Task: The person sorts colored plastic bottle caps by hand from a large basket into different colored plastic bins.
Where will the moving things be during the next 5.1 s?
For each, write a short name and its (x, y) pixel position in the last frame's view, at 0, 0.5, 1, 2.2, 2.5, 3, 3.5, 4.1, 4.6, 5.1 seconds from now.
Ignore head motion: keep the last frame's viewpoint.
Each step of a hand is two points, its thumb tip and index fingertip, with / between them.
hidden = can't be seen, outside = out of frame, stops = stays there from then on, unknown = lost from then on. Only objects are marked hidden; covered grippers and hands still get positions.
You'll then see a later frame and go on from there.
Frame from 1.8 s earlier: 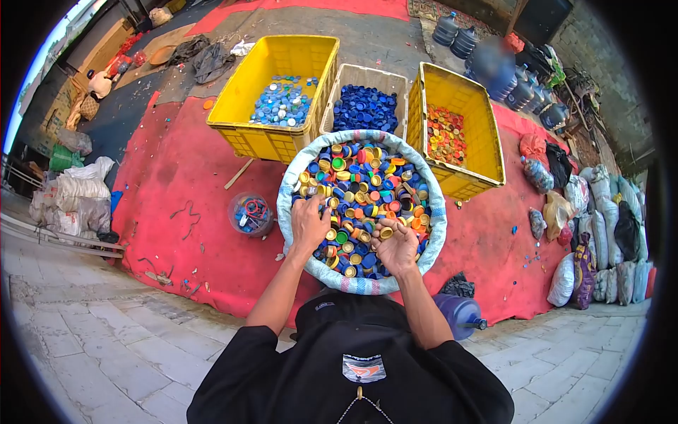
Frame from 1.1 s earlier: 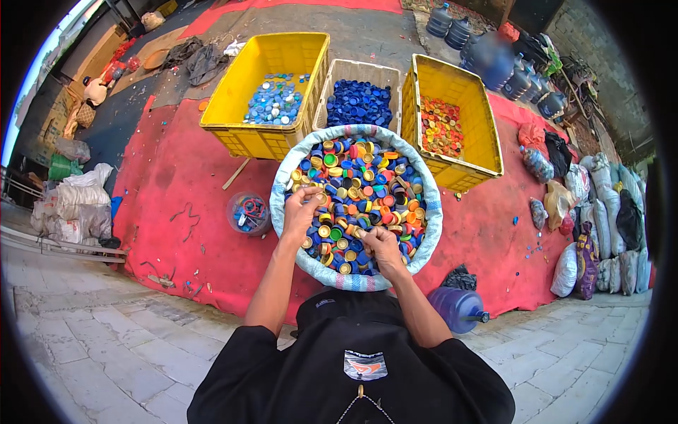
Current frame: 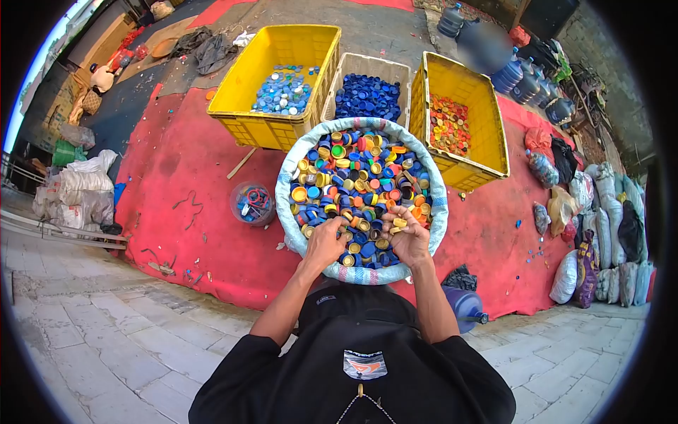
handful of gold bottle caps: (398, 224) (399, 251) (398, 252) (450, 242) (501, 160) hidden hidden hidden hidden hidden
handful of gold bottle caps: hidden hidden (367, 218) (429, 216) hidden hidden hidden hidden hidden hidden
left hand: (347, 236)/(345, 224) (367, 233)/(364, 212) (365, 215)/(373, 212) (432, 203)/(441, 210) (462, 100)/(461, 125) (370, 185)/(378, 185) (339, 230)/(343, 231) (336, 232)/(337, 232) (332, 231)/(333, 231) (361, 211)/(357, 205)
right hand: (405, 228)/(395, 209) (411, 251)/(401, 232) (409, 251)/(401, 233) (450, 249)/(455, 232) (504, 160)/(509, 161) (444, 240)/(453, 227) (404, 240)/(412, 226) (415, 207)/(424, 194) (399, 189)/(417, 177) (429, 201)/(429, 189)

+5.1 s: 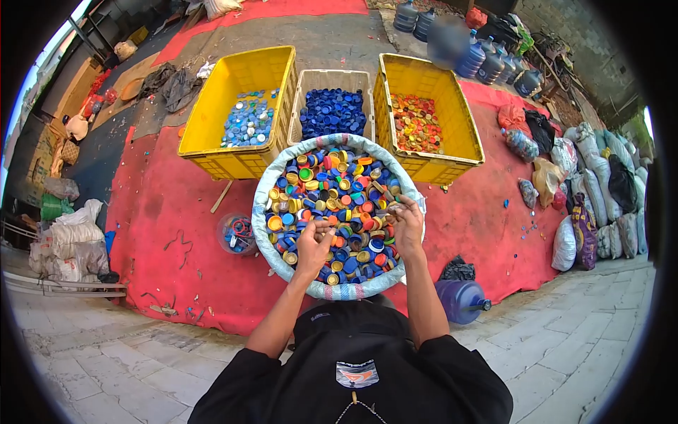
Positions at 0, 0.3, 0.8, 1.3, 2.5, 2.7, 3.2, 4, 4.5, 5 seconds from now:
handful of brown bottle caps: (396, 208) (398, 246) (403, 261) (401, 260) hidden hidden (373, 264) (374, 265) (452, 247) (486, 243)
handful of brown bottle caps: hidden hidden hidden hidden (308, 250) (287, 250) (280, 206) (318, 212) (420, 238) (462, 233)
left hand: (334, 231)/(330, 226) (360, 198)/(359, 181) (372, 194)/(372, 181) (385, 205)/(382, 184) (304, 234)/(312, 237) (281, 230)/(283, 237) (286, 210)/(276, 201) (311, 195)/(322, 199) (423, 218)/(425, 221) (465, 221)/(467, 222)
right hand: (399, 209)/(398, 196) (414, 245)/(406, 233) (409, 260)/(405, 247) (405, 258)/(401, 246) (356, 250)/(357, 241) (352, 246)/(354, 231) (380, 244)/(370, 249) (378, 263)/(380, 253) (455, 249)/(452, 234) (488, 244)/(484, 234)

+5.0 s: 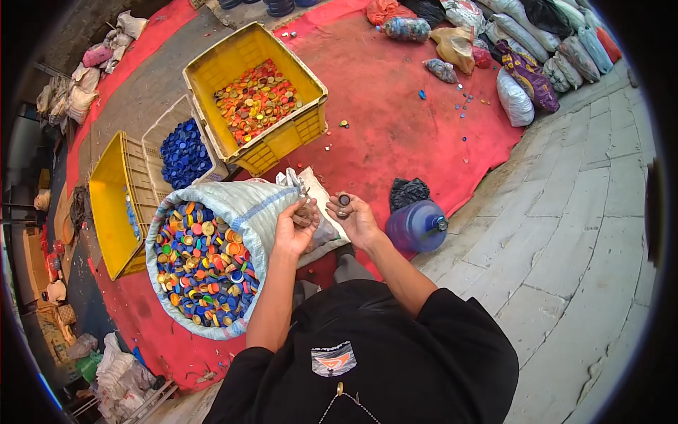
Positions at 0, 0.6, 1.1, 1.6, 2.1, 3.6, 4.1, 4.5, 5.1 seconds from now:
handful of dark blue bottle caps: hidden hidden hidden hidden hidden hidden (226, 287) (233, 299) hidden
left hand: (298, 202)/(305, 199) (188, 164)/(219, 156) (162, 299)/(174, 306) (163, 319)/(167, 315) (174, 317)/(177, 315) (188, 315)/(190, 313) (192, 288)/(187, 283) (201, 274)/(195, 263) (188, 281)/(179, 274)
right hand: (344, 209)/(338, 195) (316, 153)/(313, 142) (290, 241)/(290, 228) (233, 264)/(231, 252) (218, 254)/(211, 240) (212, 258)/(210, 238) (220, 270)/(219, 275) (227, 282)/(228, 287) (219, 300)/(219, 292)

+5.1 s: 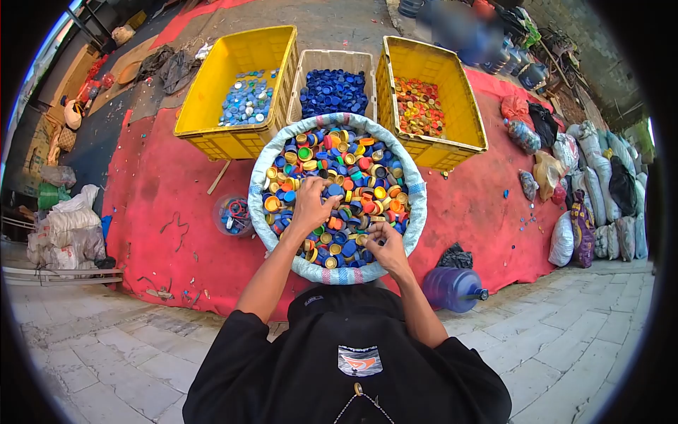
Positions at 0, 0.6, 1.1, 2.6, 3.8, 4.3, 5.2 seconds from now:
handful of dark blue bottle caps: hidden hidden (390, 227) hidden (368, 225) (355, 125) hidden
handful of dark blue bottle caps: (334, 192) (295, 240) hidden (306, 243) (327, 224) (318, 117) hidden
left hand: (337, 198)/(328, 184) (290, 219)/(296, 225) (344, 256)/(345, 243) (300, 229)/(311, 227) (330, 241)/(331, 209) (313, 119)/(324, 116) (265, 228)/(265, 223)
right hand: (366, 238)/(370, 231) (359, 250)/(348, 238) (398, 219)/(382, 206) (352, 219)/(343, 211) (378, 234)/(362, 205) (360, 141)/(349, 121) (351, 205)/(347, 192)

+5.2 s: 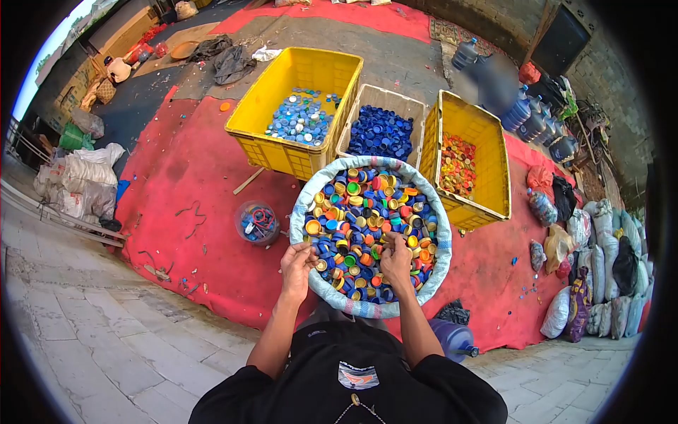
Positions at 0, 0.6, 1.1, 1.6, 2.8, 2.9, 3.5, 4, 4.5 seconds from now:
handful of gold bottle caps: hidden hidden hidden (373, 234) hidden hidden hidden (388, 266) (381, 283)
handful of gold bottle caps: hidden hidden hidden hidden (297, 229) (293, 246) (302, 233) (320, 223) (335, 214)
left hand: (307, 249)/(308, 245) (305, 254)/(306, 250) (279, 247)/(279, 244) (301, 226)/(294, 206) (290, 215)/(300, 212) (289, 227)/(296, 227) (310, 233)/(306, 230) (340, 220)/(334, 202) (341, 222)/(333, 214)
right hand: (389, 248)/(388, 235) (350, 199)/(360, 183) (347, 202)/(358, 182) (390, 224)/(367, 217) (348, 231)/(354, 217) (347, 223)/(347, 202) (345, 220)/(351, 195) (397, 256)/(386, 242) (388, 276)/(378, 261)

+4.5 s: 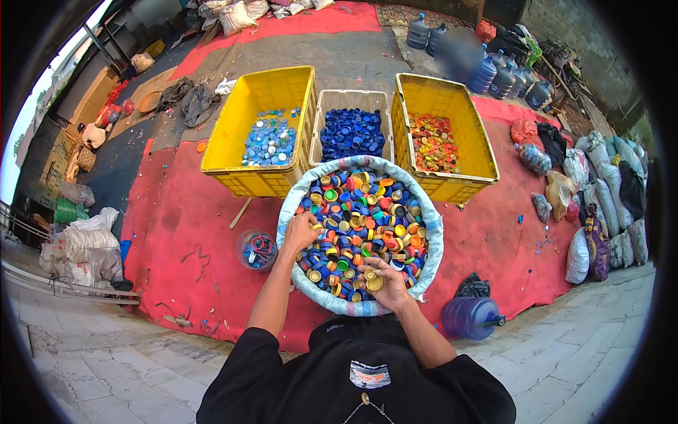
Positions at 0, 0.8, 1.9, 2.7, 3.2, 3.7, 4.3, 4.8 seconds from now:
handful of gold bottle caps: (373, 280) (385, 270) hidden hidden hidden hidden hidden hidden
handful of gold bottle caps: (316, 225) (337, 241) hidden hidden hidden hidden hidden hidden
red bottle cap: hidden hidden hidden hidden (406, 244) (427, 284) hidden hidden
left hand: (323, 230)/(314, 225) (336, 232)/(342, 226) (337, 217)/(341, 214) (333, 268)/(335, 271) (360, 264)/(355, 260) (387, 248)/(397, 230) (375, 236)/(380, 235) (351, 254)/(354, 261)
right hand: (378, 271)/(366, 259) (391, 279)/(381, 250) (434, 242)/(441, 229) (382, 244)/(398, 234) (393, 246)/(405, 236) (435, 273)/(428, 268) (420, 264)/(427, 247) (415, 254)/(407, 237)

